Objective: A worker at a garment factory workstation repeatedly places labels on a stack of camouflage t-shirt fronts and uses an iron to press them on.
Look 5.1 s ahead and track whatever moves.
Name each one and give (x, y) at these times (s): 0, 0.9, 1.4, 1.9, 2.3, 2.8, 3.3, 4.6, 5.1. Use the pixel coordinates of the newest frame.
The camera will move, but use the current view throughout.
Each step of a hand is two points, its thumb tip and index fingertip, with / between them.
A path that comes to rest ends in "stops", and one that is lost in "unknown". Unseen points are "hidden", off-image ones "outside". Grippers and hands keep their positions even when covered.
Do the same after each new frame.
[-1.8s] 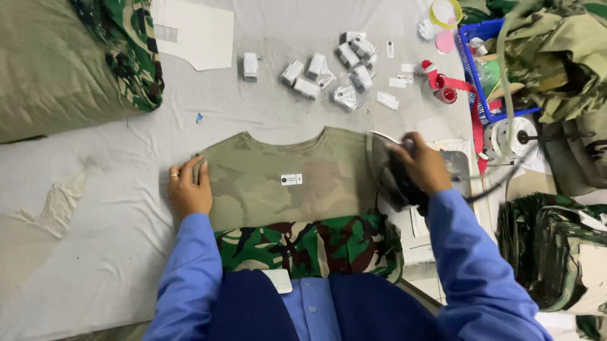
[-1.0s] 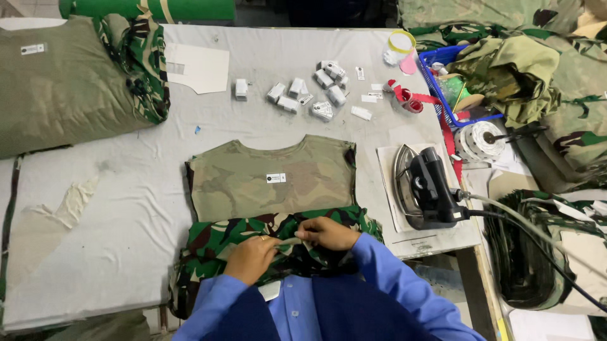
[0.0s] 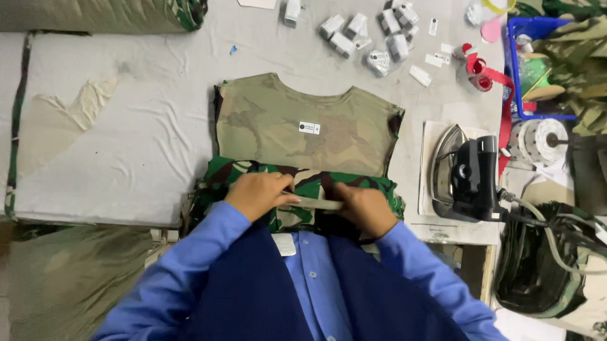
black steam iron: (465, 177) (465, 177) (465, 177) (465, 177) (465, 177) (465, 177) (465, 177) (293, 115) (461, 158)
camouflage t-shirt panel: (302, 191) (310, 132) (304, 129) stops
small white label: hidden hidden hidden (380, 53) (315, 135) (309, 125) (309, 125) hidden (306, 124)
left hand: (296, 201)/(286, 188) (268, 85)/(259, 82) (276, 87)/(252, 57) (299, 134)/(297, 105) (275, 113)/(255, 83) (299, 127)/(264, 89) (298, 125)/(265, 89) (216, 93)/(206, 78) (219, 86)/(213, 75)
right hand: (338, 213)/(340, 194) (380, 108)/(389, 105) (388, 58)/(385, 50) (388, 52)/(382, 53) (317, 140)/(328, 129) (317, 128)/(342, 119) (318, 131)/(341, 121) (267, 111)/(268, 84) (468, 119)/(485, 121)

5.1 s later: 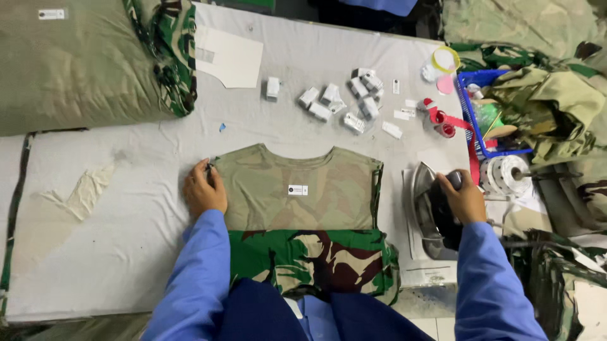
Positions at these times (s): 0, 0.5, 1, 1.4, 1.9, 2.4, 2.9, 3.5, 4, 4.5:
black steam iron: (438, 208) (438, 212) (446, 219) stops
left hand: (212, 169)/(206, 161) (213, 173)/(208, 166) (226, 186)/(210, 170) (284, 280)/(291, 250) (285, 281)/(290, 250) (283, 281)/(290, 251) (293, 302)/(302, 282) (299, 297)/(301, 283) stops
right hand: (437, 175)/(451, 174) (440, 189)/(471, 176) (293, 277)/(300, 271) (290, 275)/(301, 271) (289, 274)/(300, 271) (295, 279)/(308, 273) (307, 289)/(312, 284) (313, 299)/(316, 291) stops

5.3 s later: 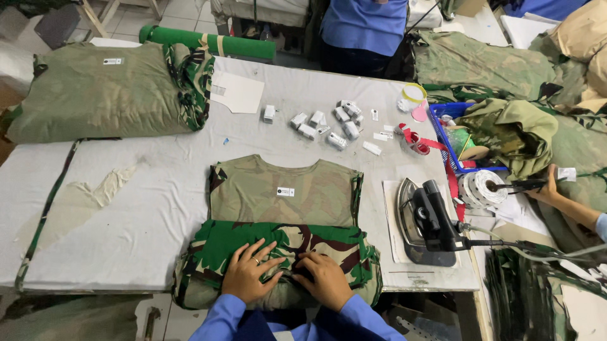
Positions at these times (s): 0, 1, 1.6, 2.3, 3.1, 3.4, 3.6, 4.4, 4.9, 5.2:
camouflage t-shirt panel: (285, 250) (284, 251) (287, 243) (282, 198) stops
small white label: hidden hidden hidden hidden hidden hidden (338, 137) (338, 138) (342, 135) (290, 186)
left hand: (280, 272)/(284, 259) (281, 267)/(281, 262) (281, 257)/(277, 255) (234, 172)/(226, 172) (283, 192)/(284, 172) (270, 184)/(260, 163) (270, 183)/(259, 162) (267, 183)/(258, 161) stops
right hand: (294, 276)/(298, 269) (303, 271)/(301, 261) (288, 265)/(298, 258) (337, 177)/(344, 175) (343, 142)/(342, 137) (343, 140)/(343, 144) (345, 144)/(342, 140) (338, 142)/(339, 132) (340, 138)/(342, 131) (295, 191)/(292, 180)

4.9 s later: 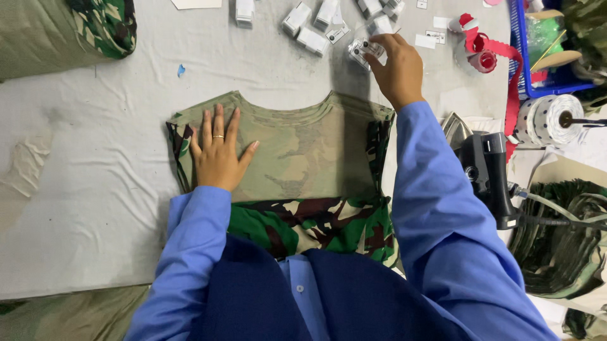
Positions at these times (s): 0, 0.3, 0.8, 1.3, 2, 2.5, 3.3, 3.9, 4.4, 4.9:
black steam iron: (484, 175) (484, 175) (484, 175) (484, 175) (369, 149) (351, 152) (475, 172) stops
camouflage t-shirt panel: (305, 227) (305, 227) (305, 227) (305, 227) (305, 227) (305, 227) (289, 221) (292, 218) (278, 154) (287, 155)
small white label: (371, 48) (291, 147) (287, 151) (287, 151) (286, 153) (286, 153) (286, 153) (286, 153) hidden hidden
left hand: (256, 143)/(237, 110) (257, 146)/(234, 113) (275, 156)/(231, 118) (277, 155)/(233, 116) (193, 129)/(166, 113) (190, 128)/(162, 118) (286, 240)/(278, 220) (234, 218)/(237, 216) (218, 136)/(207, 132) (217, 117)/(209, 115)
right hand: (366, 56)/(371, 42) (298, 157)/(293, 140) (298, 157)/(319, 144) (298, 155)/(320, 146) (360, 149)/(371, 126) (335, 139)/(348, 118) (295, 238)/(298, 239) (353, 219)/(349, 208) (340, 132)/(355, 128) (365, 115)/(380, 111)

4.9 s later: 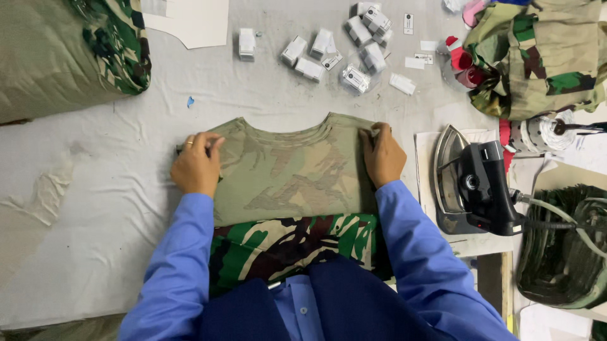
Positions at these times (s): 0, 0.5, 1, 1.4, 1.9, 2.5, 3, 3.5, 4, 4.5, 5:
black steam iron: (474, 183) (474, 183) (474, 183) (474, 183) (474, 183) (474, 183) (474, 183) (411, 161) (324, 157) (465, 179) (475, 184)
small white label: hidden hidden (354, 73) (293, 172) (290, 169) stops
left hand: (223, 141)/(215, 140) (215, 150)/(176, 129) (260, 172)/(248, 140) (259, 169)/(230, 140) (280, 172)/(239, 137) (279, 175)/(241, 136) (267, 167)/(239, 137) (206, 147)/(198, 140) (194, 147)/(189, 142) (193, 154)/(185, 142) (288, 252)/(288, 244)
right hand: (362, 133)/(375, 128) (353, 120)/(375, 94) (360, 80)/(359, 78) (297, 169)/(305, 155) (298, 172)/(315, 159) (298, 172)/(320, 163) (355, 159)/(371, 146) (400, 147)/(421, 137) (302, 165)/(315, 139) (465, 158)/(504, 145) (313, 226)/(322, 235)

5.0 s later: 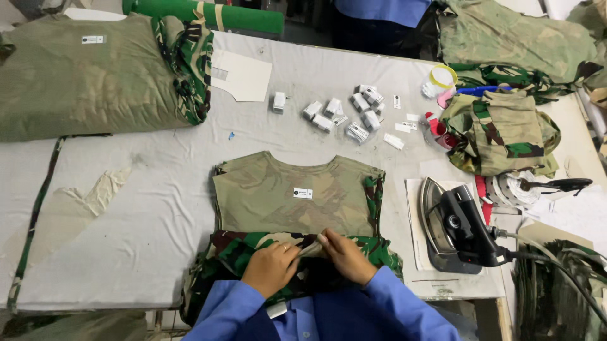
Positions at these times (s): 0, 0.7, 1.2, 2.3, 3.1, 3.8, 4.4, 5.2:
black steam iron: (458, 225) (458, 225) (458, 225) (458, 225) (458, 225) (458, 225) (458, 225) (427, 207)
camouflage t-shirt panel: (303, 256) (298, 202) stops
small white label: hidden hidden hidden hidden (362, 131) (306, 193) (300, 195) (299, 197)
left hand: (297, 260)/(298, 252) (254, 177)/(248, 177) (262, 173)/(251, 173) (265, 163)/(255, 149) (269, 186)/(257, 162) (268, 186)/(246, 165) (292, 199)/(258, 170) (234, 169)/(228, 164)
right hand: (320, 238)/(327, 248) (348, 188)/(357, 184) (353, 179)/(356, 180) (341, 174)/(343, 168) (361, 137)/(363, 124) (307, 199)/(309, 182) (306, 199)/(325, 183) (416, 189)/(433, 183)

